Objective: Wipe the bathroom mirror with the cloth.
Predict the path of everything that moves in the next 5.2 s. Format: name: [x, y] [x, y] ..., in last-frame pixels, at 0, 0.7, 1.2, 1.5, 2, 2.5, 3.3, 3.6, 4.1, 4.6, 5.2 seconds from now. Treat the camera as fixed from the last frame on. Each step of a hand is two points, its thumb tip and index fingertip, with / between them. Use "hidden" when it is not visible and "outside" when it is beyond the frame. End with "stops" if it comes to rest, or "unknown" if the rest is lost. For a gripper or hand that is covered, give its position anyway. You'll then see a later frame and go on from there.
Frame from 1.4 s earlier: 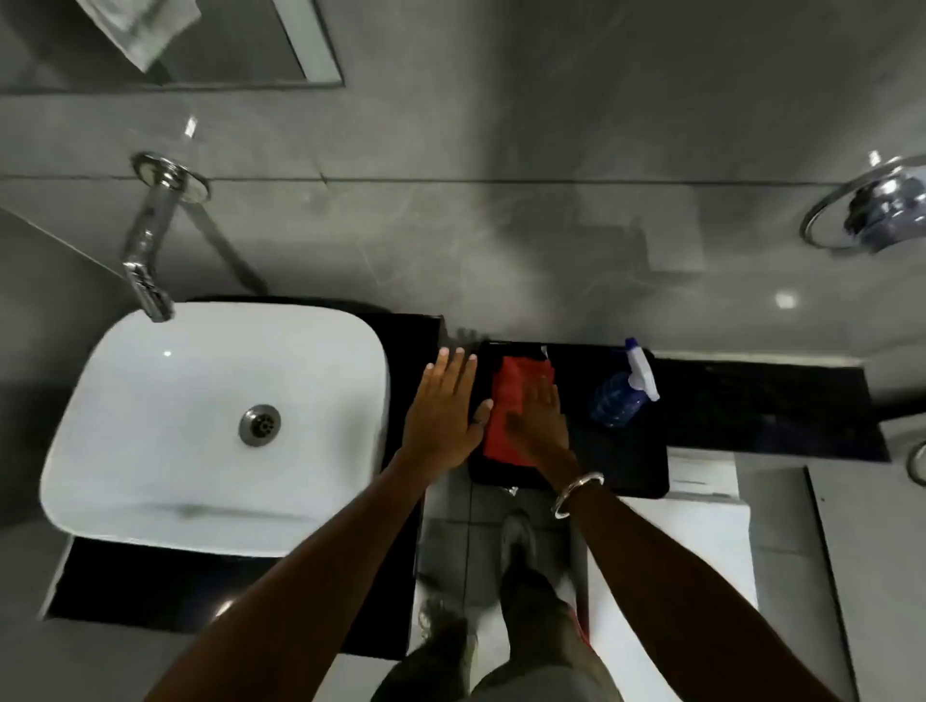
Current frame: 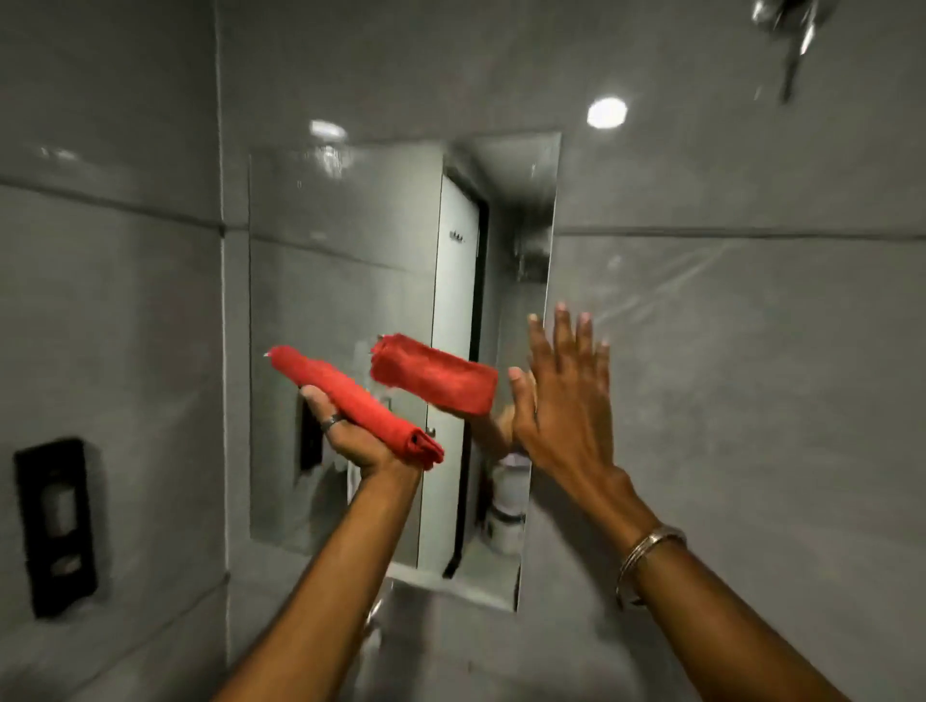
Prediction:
red cloth: [356, 405] [518, 174] [517, 249] [523, 176] [508, 340] [493, 544] [513, 284] [511, 207] [405, 191] [304, 197] [271, 192]
left hand: [311, 392]/[328, 358] [560, 149]/[534, 94] [556, 232]/[530, 181] [564, 154]/[534, 98] [548, 334]/[522, 288] [533, 559]/[514, 511] [557, 276]/[535, 221] [560, 190]/[540, 130] [439, 171]/[409, 114] [325, 176]/[296, 125] [291, 171]/[264, 123]
right hand: [514, 368]/[537, 311] [574, 209]/[599, 149] [580, 275]/[593, 214] [584, 248]/[602, 187] [564, 358]/[585, 304] [554, 495]/[563, 449] [578, 238]/[587, 182] [570, 149]/[578, 93] [466, 100]/[450, 57] [351, 118]/[330, 82] [328, 118]/[305, 82]

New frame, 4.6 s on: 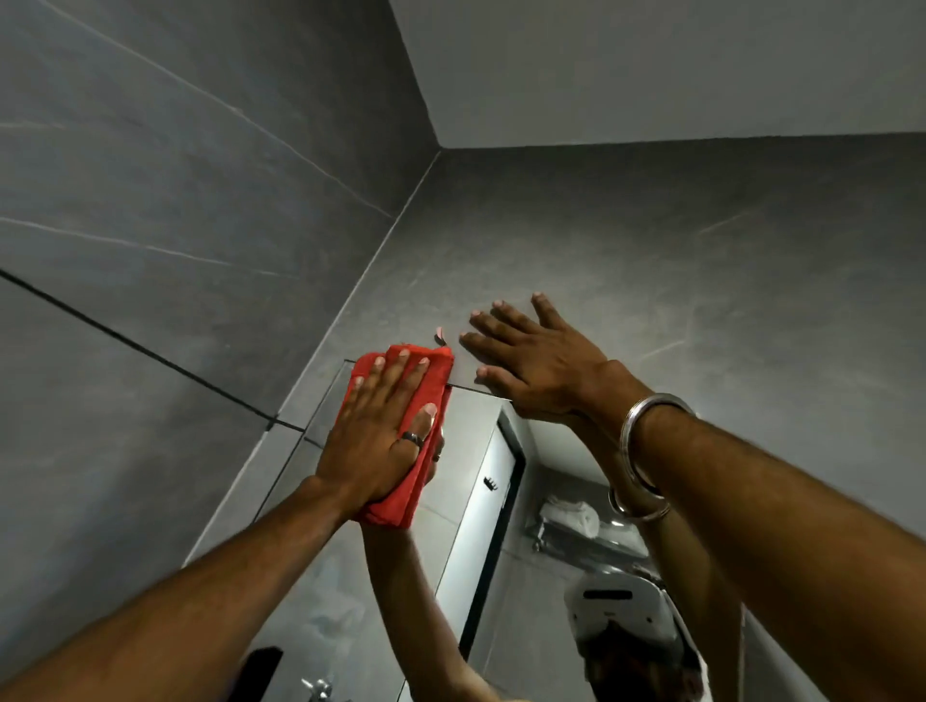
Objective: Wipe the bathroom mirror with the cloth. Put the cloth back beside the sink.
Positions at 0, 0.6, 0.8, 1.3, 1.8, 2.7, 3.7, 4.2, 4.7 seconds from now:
red cloth: [396, 431] [361, 411] [357, 443] [265, 625] outside outside [677, 601] hidden hidden
left hand: [424, 412]/[414, 354] [386, 394]/[380, 341] [387, 431]/[386, 374] [291, 621]/[292, 545] outside outside [749, 598]/[700, 504] unknown
right hand: [479, 365]/[464, 327] [452, 358]/[438, 321] [449, 352]/[439, 315] [343, 606]/[356, 512] outside outside outside unknown

